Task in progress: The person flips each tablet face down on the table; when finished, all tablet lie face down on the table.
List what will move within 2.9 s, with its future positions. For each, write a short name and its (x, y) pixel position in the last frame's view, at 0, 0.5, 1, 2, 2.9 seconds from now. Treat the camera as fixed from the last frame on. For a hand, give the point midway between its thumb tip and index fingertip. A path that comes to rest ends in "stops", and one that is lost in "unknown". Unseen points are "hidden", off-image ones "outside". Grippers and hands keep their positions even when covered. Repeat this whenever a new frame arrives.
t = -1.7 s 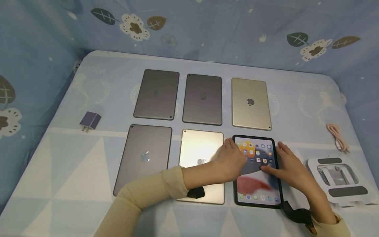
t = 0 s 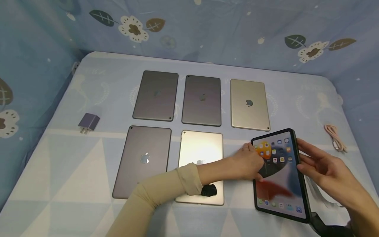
gray tablet with black bezel: (281, 174) (272, 173) (266, 173) (249, 170) (255, 172)
left hand: (260, 174) (285, 158) (275, 156) (240, 156) (236, 165)
right hand: (295, 152) (284, 153) (273, 156) (253, 163) (260, 166)

